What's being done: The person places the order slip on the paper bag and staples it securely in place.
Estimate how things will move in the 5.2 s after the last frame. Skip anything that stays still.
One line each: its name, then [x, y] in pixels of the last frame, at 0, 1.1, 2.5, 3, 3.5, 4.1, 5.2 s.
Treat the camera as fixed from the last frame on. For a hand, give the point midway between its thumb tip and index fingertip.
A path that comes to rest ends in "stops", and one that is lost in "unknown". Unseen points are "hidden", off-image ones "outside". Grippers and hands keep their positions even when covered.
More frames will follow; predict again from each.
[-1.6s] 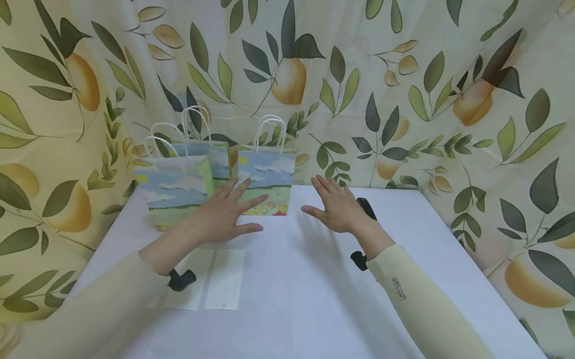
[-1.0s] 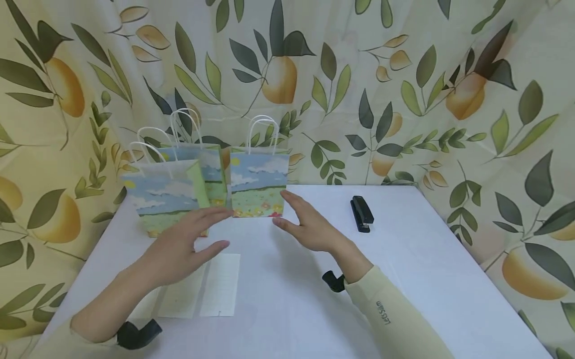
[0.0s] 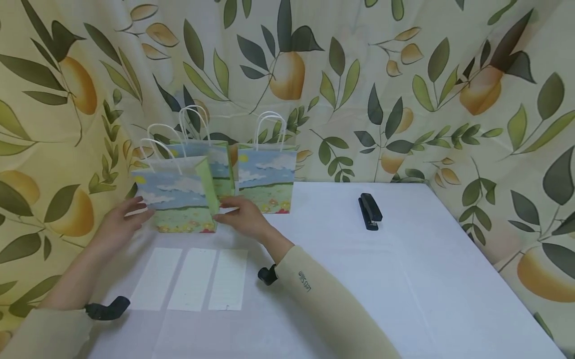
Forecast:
landscape-print paper bag: [177, 195] [181, 197] [274, 208] [287, 212] stops
left hand: [159, 203] [167, 208] [257, 219] [270, 222] [271, 216] [269, 188] [266, 198]
right hand: [227, 207] [224, 205] [311, 211] [321, 216] [326, 215] [327, 191] [323, 203]

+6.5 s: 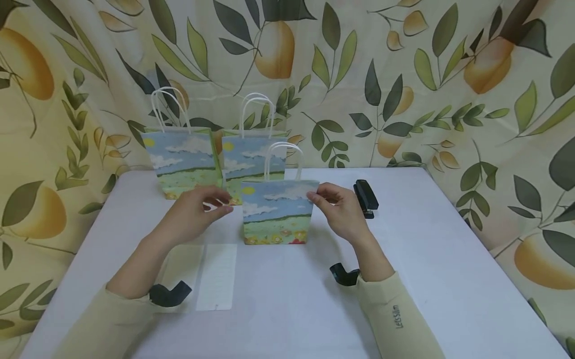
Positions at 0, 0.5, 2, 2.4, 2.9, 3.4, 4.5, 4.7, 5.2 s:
white order slip: [217, 276] [217, 276] [224, 272] [232, 254] [249, 220] [256, 213] [279, 207] stops
left hand: [243, 205] [228, 245] [228, 249] [234, 232] [248, 205] [256, 194] [283, 189] stops
right hand: [319, 196] [319, 196] [319, 197] [319, 197] [319, 197] [318, 197] [318, 198] [317, 198] [303, 198]

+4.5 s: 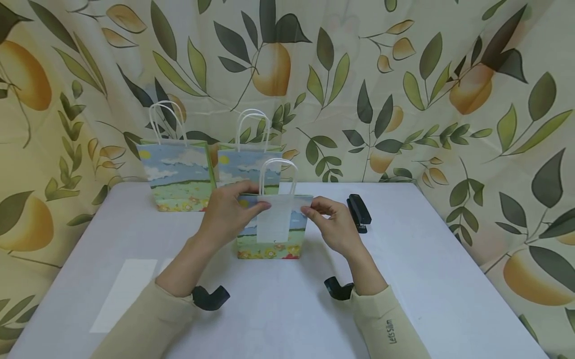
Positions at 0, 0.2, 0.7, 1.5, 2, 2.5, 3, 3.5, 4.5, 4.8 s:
left hand: [277, 201] [277, 202] [279, 202] [279, 206] [279, 207] [278, 207] [279, 206] [280, 208] [276, 217] [271, 219]
right hand: [313, 210] [312, 210] [297, 210] [298, 210] [299, 210] [298, 209] [297, 209] [298, 209] [301, 209] [311, 206]

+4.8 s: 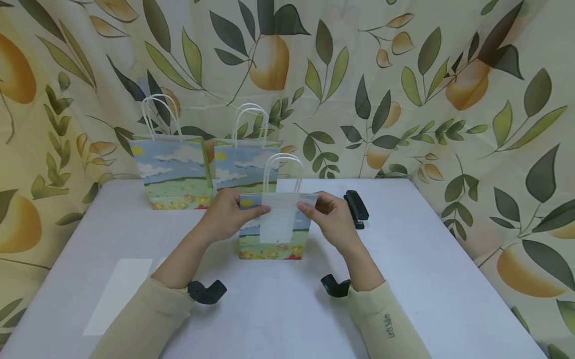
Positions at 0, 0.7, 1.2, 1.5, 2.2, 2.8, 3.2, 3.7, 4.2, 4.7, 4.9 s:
black stapler: [357, 207] [357, 207] [354, 208] [354, 208] [352, 209] [348, 209] [346, 203] [342, 192] [344, 180] [352, 179] [348, 183]
right hand: [310, 203] [356, 189] [374, 199] [376, 204] [369, 205] [363, 207] [362, 201] [356, 194] [352, 183] [353, 185] [348, 191]

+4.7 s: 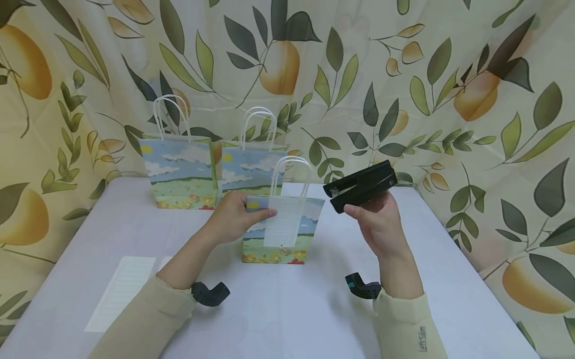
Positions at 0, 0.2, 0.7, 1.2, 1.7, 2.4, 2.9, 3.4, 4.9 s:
black stapler: [360, 185] [358, 190] [340, 198] [326, 202] [321, 203] [298, 191] [295, 193] [294, 195] [291, 191]
left hand: [271, 219] [273, 219] [275, 222] [275, 224] [278, 226] [277, 224] [287, 217] [286, 217] [294, 211]
right hand: [360, 191] [355, 197] [336, 205] [323, 208] [319, 207] [303, 202] [301, 209] [299, 209] [296, 205]

